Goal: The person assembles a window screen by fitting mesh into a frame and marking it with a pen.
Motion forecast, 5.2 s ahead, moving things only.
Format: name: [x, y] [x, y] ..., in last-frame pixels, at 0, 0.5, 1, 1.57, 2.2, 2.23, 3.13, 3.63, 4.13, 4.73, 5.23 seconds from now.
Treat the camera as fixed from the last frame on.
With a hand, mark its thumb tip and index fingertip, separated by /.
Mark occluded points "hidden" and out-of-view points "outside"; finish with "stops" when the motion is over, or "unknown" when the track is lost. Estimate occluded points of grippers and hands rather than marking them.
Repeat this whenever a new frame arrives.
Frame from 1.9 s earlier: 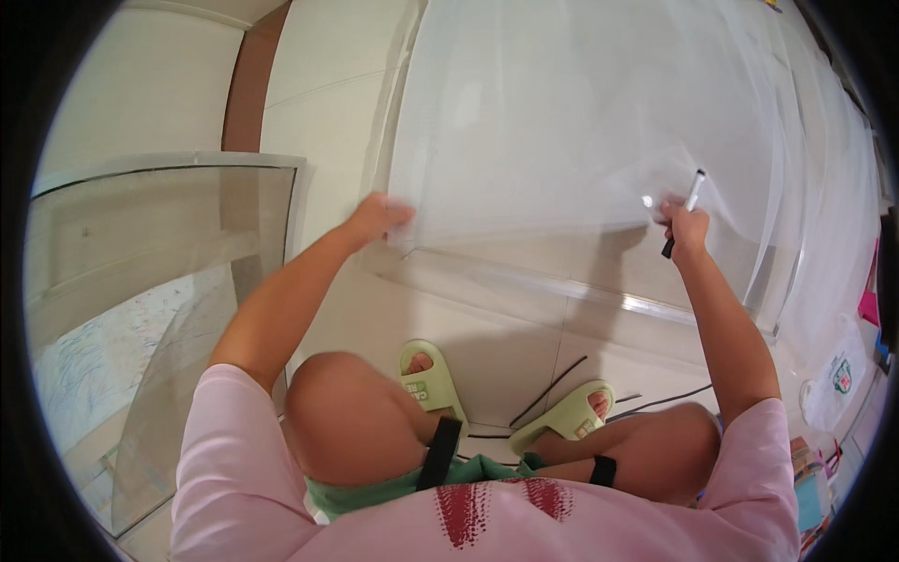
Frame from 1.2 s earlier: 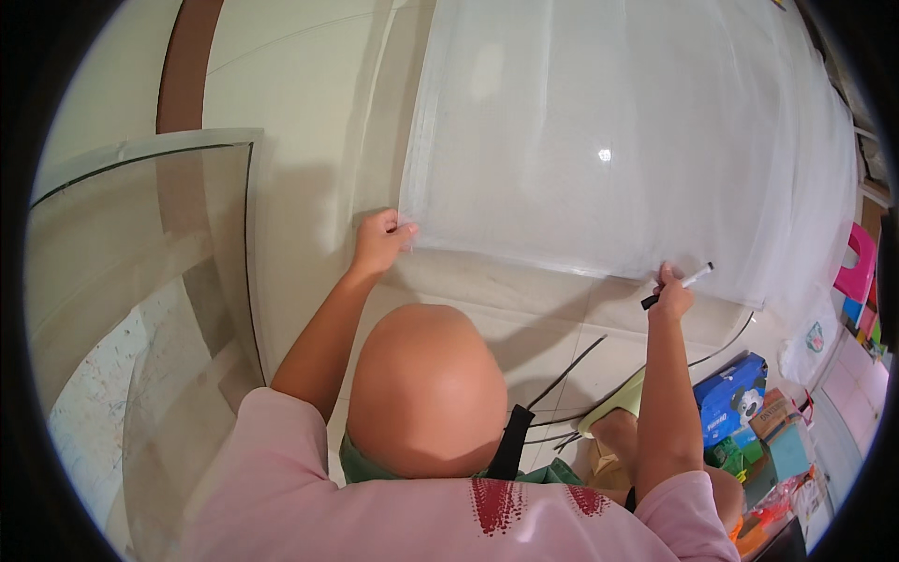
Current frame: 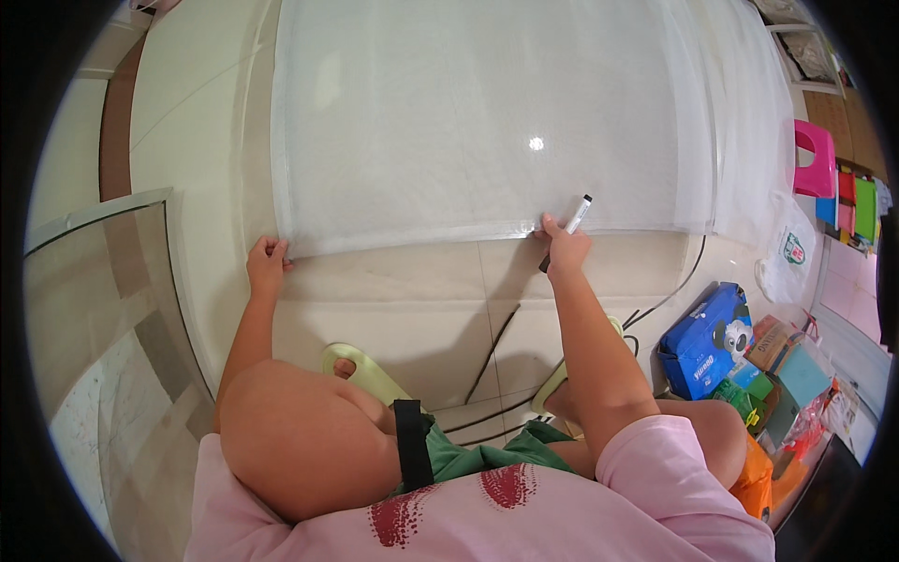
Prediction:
white marker pen with black cap: [566, 233] [571, 233] [580, 237] [585, 242] [567, 239] [567, 239] [576, 243] [575, 242] [581, 238] [581, 236] [569, 239]
translucent white mesh sheet: [513, 119] [502, 120] [487, 112] [503, 113] [544, 114] [545, 116] [533, 117] [481, 103] [468, 98] [485, 83] [538, 110]
left hand: [285, 241]/[285, 248] [289, 255]/[284, 255] [303, 256]/[297, 259] [298, 256]/[296, 258] [425, 240]/[430, 235] [439, 242]/[445, 236] [474, 240]/[488, 222] [366, 245]/[324, 230] [353, 242]/[322, 229] [342, 242]/[311, 233] [459, 248]/[473, 224]
right hand: [547, 218]/[549, 223] [546, 225]/[552, 227] [555, 228]/[562, 228] [562, 228]/[564, 233] [542, 233]/[549, 234] [541, 234]/[547, 234] [552, 230]/[557, 232] [550, 231]/[557, 229] [558, 229]/[562, 230] [558, 229]/[564, 231] [551, 230]/[556, 233]

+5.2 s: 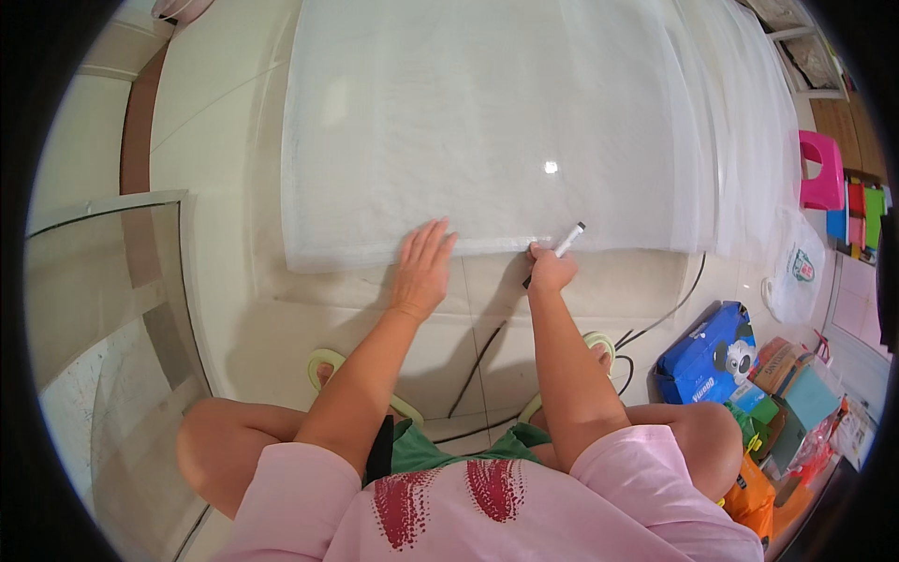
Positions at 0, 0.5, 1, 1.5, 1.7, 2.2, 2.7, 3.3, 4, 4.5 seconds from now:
white marker pen with black cap: [555, 254] [549, 252] [550, 253] [549, 252] [549, 252] [541, 249] [597, 257] [603, 245] [620, 262] [722, 291]
translucent white mesh sheet: [520, 126] [518, 130] [516, 130] [516, 130] [518, 127] [519, 120] [549, 117] [577, 111] [580, 107] [604, 89]
left hand: [441, 260]/[453, 237] [455, 255]/[466, 241] [449, 254]/[468, 241] [462, 256]/[469, 240] [459, 256]/[470, 241] [488, 251]/[495, 244] [492, 251]/[534, 231] [517, 244]/[537, 231] [549, 246]/[553, 241] [545, 250]/[550, 245]
right hand: [536, 245]/[542, 249] [530, 243]/[536, 246] [529, 245]/[536, 248] [528, 246]/[537, 248] [527, 246]/[537, 249] [522, 247]/[529, 251] [589, 236]/[589, 242] [599, 244]/[597, 231] [614, 257]/[613, 256] [714, 292]/[707, 295]

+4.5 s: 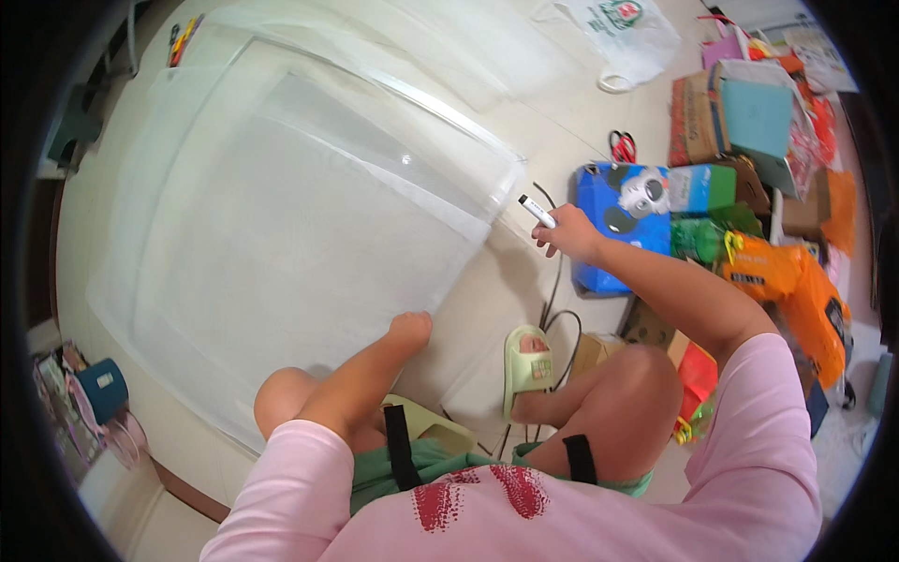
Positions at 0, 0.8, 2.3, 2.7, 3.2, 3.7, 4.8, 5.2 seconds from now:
white marker pen with black cap: [545, 219] [522, 188] [534, 170] [532, 167] [521, 187] [511, 189] [526, 171] [524, 166]
translucent white mesh sheet: [316, 197] [390, 160] [377, 164] [377, 165] [381, 161] [381, 161] [378, 166] [386, 160]
left hand: [420, 333]/[419, 324] [480, 252]/[466, 207] [500, 203]/[495, 165] [484, 197]/[476, 194] [487, 198]/[482, 202] [484, 197]/[481, 200] [486, 192]/[483, 192] [494, 192]/[491, 191]
right hand: [536, 235]/[536, 238] [508, 178]/[511, 180] [518, 167]/[529, 144] [518, 160]/[522, 169] [509, 174]/[500, 170] [494, 179]/[485, 177] [516, 159]/[510, 157] [508, 160]/[505, 165]

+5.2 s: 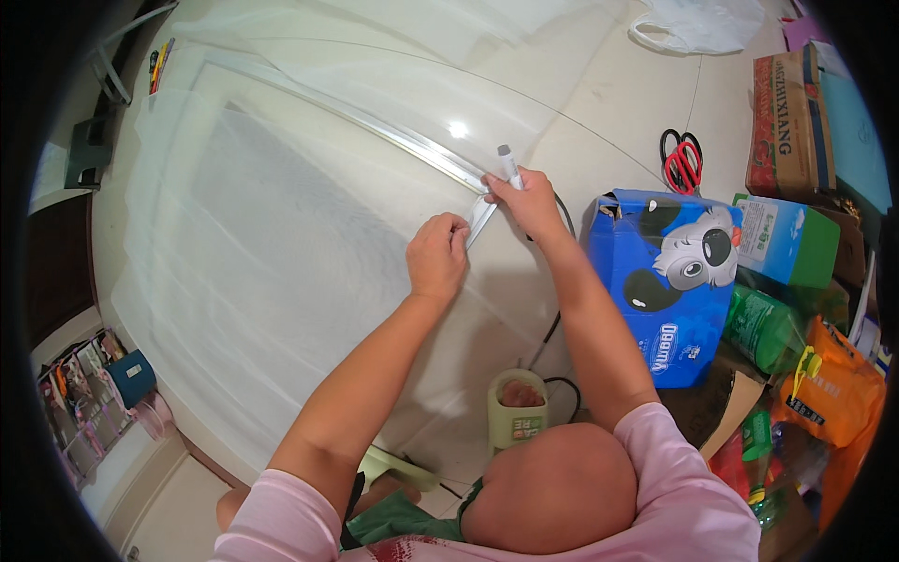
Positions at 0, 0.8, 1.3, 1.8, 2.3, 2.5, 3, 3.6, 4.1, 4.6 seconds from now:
white marker pen with black cap: [517, 185] [521, 185] [523, 181] [526, 183] [528, 187] [528, 193] [522, 201] [528, 188] [527, 194] [550, 181]
left hand: [462, 230]/[458, 228] [488, 197]/[485, 192] [479, 227]/[470, 195] [477, 210]/[475, 201] [484, 226]/[485, 190] [473, 231]/[478, 184] [458, 234]/[465, 187] [452, 276]/[451, 255] [448, 278]/[450, 244] [474, 247]/[469, 186]
right hand: [490, 178]/[491, 183] [493, 173]/[493, 178] [497, 167]/[499, 169] [497, 173]/[508, 179] [502, 170]/[507, 176] [503, 180]/[506, 186] [496, 188]/[503, 195] [508, 179]/[506, 183] [507, 186]/[506, 190] [530, 162]/[524, 164]

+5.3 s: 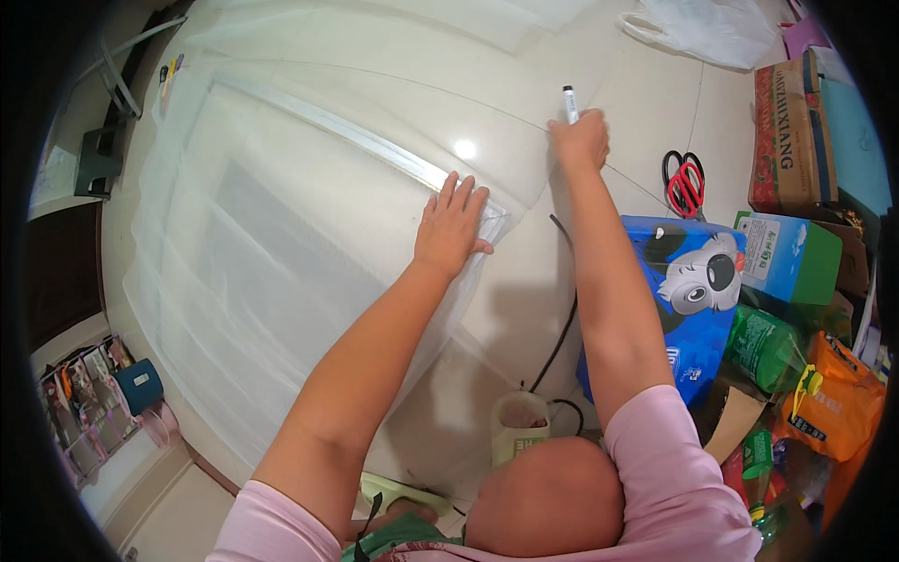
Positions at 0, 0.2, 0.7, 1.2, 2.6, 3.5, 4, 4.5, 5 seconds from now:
white marker pen with black cap: [573, 119] [556, 141] [520, 192] [519, 191] [532, 198] [495, 218] [499, 214] [529, 240] [517, 237]
translucent white mesh sheet: [316, 222] [319, 221] [320, 226] [318, 224] [325, 225] [303, 244] stops
left hand: [489, 248]/[485, 193] [487, 249]/[482, 194] [485, 245]/[484, 193] [486, 242]/[481, 192] [486, 241]/[491, 198] [447, 351]/[447, 319] [426, 342]/[429, 317] [437, 330]/[450, 294] [420, 323]/[428, 284]
right hand: [556, 124]/[577, 124] [531, 147]/[542, 141] [504, 211]/[512, 208] [509, 211]/[511, 209] [520, 216]/[525, 215] [487, 229]/[494, 212] [484, 226]/[495, 217] [500, 233]/[525, 239] [487, 227]/[497, 235]

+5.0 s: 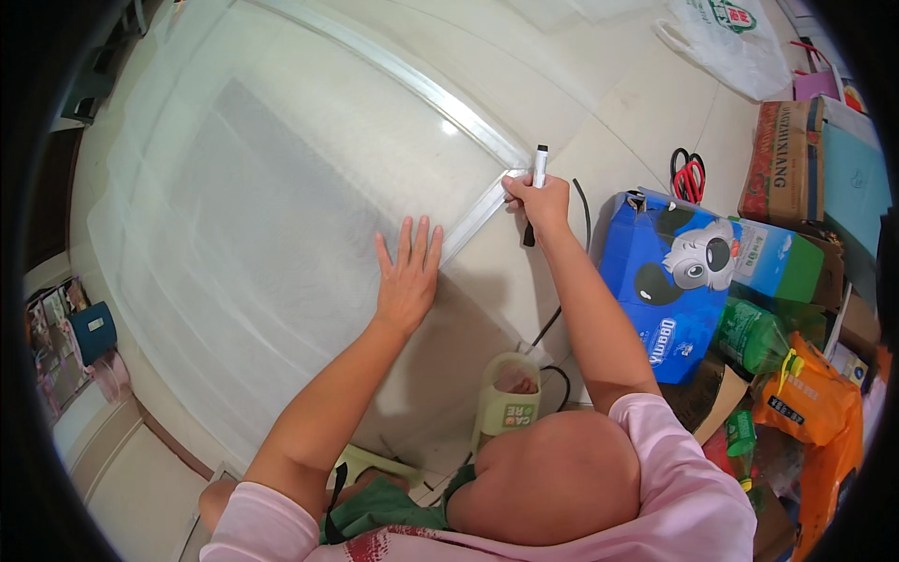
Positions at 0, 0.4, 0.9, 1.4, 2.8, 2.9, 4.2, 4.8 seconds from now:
white marker pen with black cap: [535, 194] [541, 197] [543, 192] [543, 190] [537, 166] [542, 166] [455, 230] [453, 240]
translucent white mesh sheet: [301, 166] [301, 166] [303, 164] [306, 163] [305, 164] [303, 167] [295, 235] [290, 255]
left hand: [420, 270]/[438, 228] [426, 273]/[445, 234] [431, 273]/[452, 237] [427, 275]/[445, 243] [433, 270]/[462, 235] [430, 271]/[461, 237] [391, 319]/[392, 315] [391, 323]/[387, 329]
right hand: [506, 179]/[515, 189] [516, 175]/[523, 186] [515, 173]/[521, 184] [518, 178]/[521, 182] [523, 174]/[536, 184] [524, 175]/[542, 184] [446, 240]/[464, 226] [444, 251]/[459, 233]

